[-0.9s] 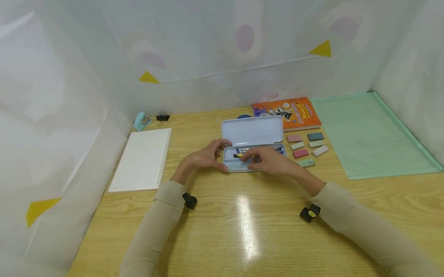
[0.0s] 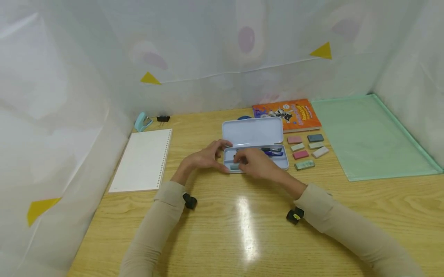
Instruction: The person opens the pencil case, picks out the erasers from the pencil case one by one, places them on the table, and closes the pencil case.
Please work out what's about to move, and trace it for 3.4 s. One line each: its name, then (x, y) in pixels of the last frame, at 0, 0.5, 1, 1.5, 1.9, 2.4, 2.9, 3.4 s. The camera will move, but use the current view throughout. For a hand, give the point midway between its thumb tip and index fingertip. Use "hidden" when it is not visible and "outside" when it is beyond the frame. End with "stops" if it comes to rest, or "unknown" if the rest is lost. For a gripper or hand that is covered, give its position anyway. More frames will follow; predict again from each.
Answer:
light blue eraser: (235, 166) (260, 157) (300, 153) (324, 163) (324, 163) (326, 162) (326, 162) hidden
right hand: (239, 164) (264, 154) (306, 149) (331, 159) (331, 158) (332, 145) (304, 118) (282, 113)

